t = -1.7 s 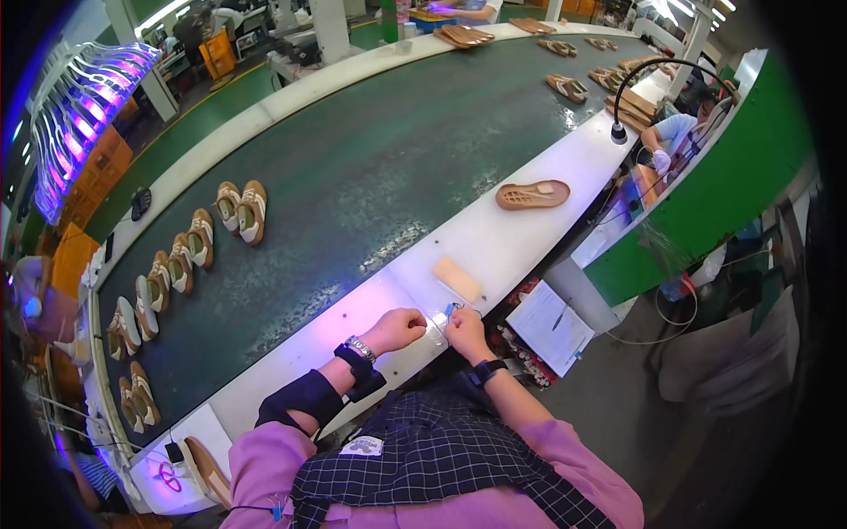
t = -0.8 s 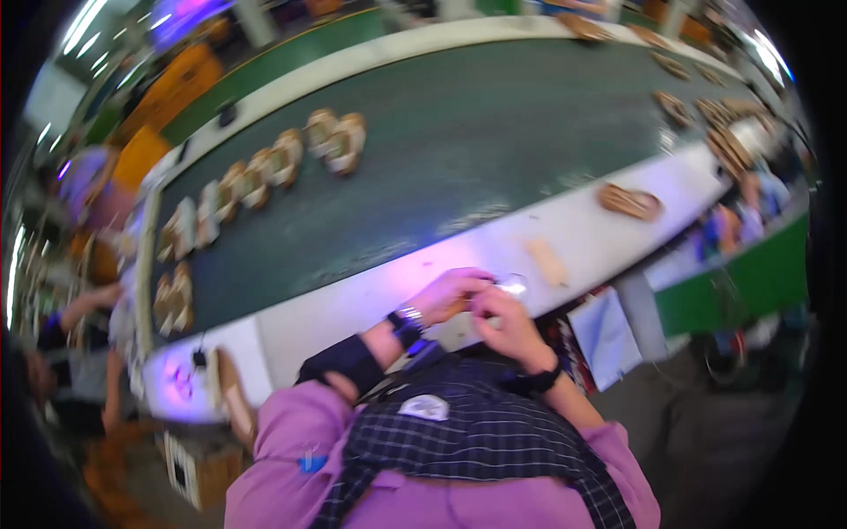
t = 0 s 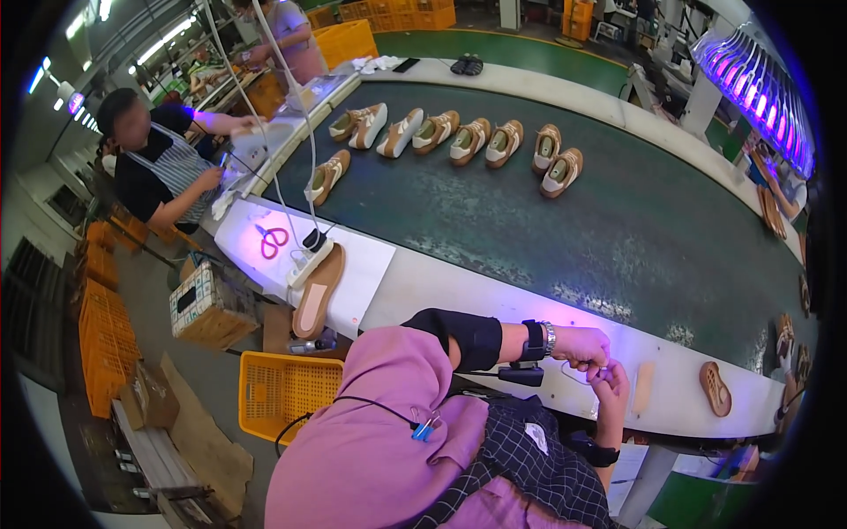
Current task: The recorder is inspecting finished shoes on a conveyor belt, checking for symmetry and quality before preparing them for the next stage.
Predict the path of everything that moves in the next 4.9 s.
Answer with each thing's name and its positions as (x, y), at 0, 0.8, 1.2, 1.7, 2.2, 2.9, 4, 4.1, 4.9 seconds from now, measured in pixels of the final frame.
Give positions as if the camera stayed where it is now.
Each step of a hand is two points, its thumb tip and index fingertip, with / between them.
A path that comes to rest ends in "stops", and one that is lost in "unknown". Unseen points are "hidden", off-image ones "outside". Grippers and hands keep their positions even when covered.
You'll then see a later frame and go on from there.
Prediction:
black cord loop with blue binder clip: (584, 374) (604, 377) (623, 370) (632, 365) (636, 368) (652, 359) (665, 418) (668, 423) (639, 359)
left hand: (598, 369)/(599, 367) (589, 368)/(593, 363) (606, 353)/(611, 354) (609, 350)/(618, 354) (611, 350)/(618, 355) (613, 352)/(619, 349) (644, 426)/(658, 415) (643, 430)/(657, 417) (622, 359)/(630, 350)
right hand: (599, 376)/(604, 360) (631, 376)/(627, 378) (651, 374)/(649, 365) (652, 375)/(652, 366) (657, 380)/(661, 371) (658, 379)/(668, 377) (578, 326)/(589, 316) (579, 324)/(588, 317) (674, 278)/(670, 276)

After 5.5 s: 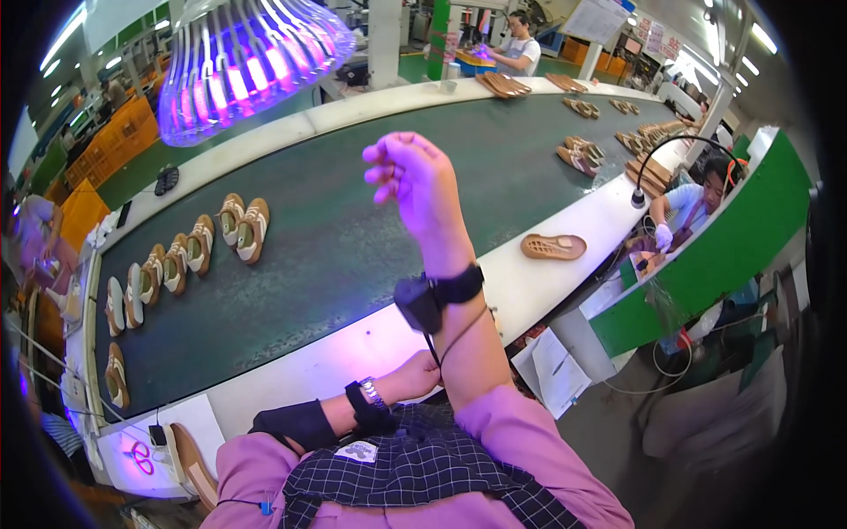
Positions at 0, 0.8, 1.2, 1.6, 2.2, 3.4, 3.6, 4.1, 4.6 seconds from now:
black cord loop with blue binder clip: (455, 340) (542, 343) (550, 384) (555, 422) (565, 409) hidden hidden hidden (568, 441)
left hand: (448, 371)/(463, 366) (553, 374)/(562, 347) (512, 505)/(529, 484) (524, 384)/(543, 386) (576, 435)/(590, 444) (637, 508)/(624, 499) outside/(622, 528) (572, 452)/(577, 446) (524, 431)/(542, 422)
right hand: (398, 141)/(389, 146) (396, 286)/(399, 279) (410, 268)/(410, 267) (491, 114)/(490, 118) (406, 137)/(404, 143) (427, 258)/(426, 257) (438, 269)/(437, 268) (483, 224)/(486, 227) (595, 169)/(592, 166)

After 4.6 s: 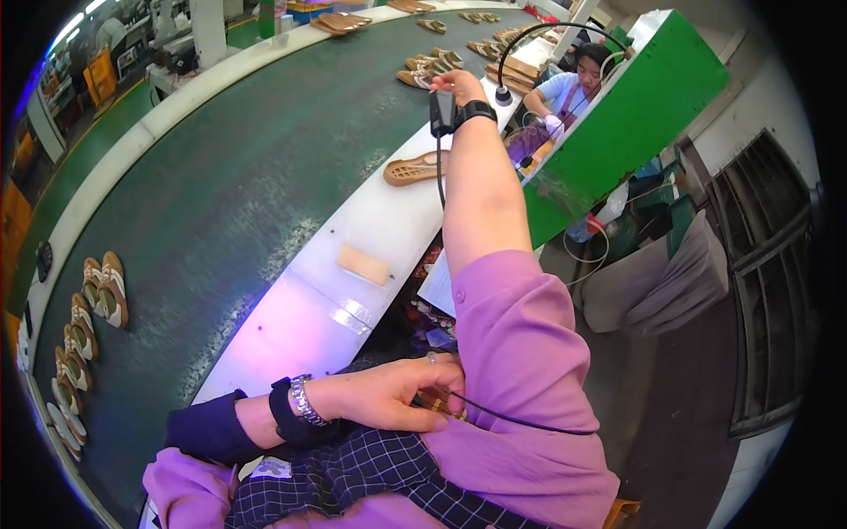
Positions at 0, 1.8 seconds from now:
black cord loop with blue binder clip: (503, 417) (577, 416)
left hand: (444, 425)/(462, 404) (536, 441)/(563, 407)
right hand: (440, 75)/(436, 73) (358, 160)/(358, 162)

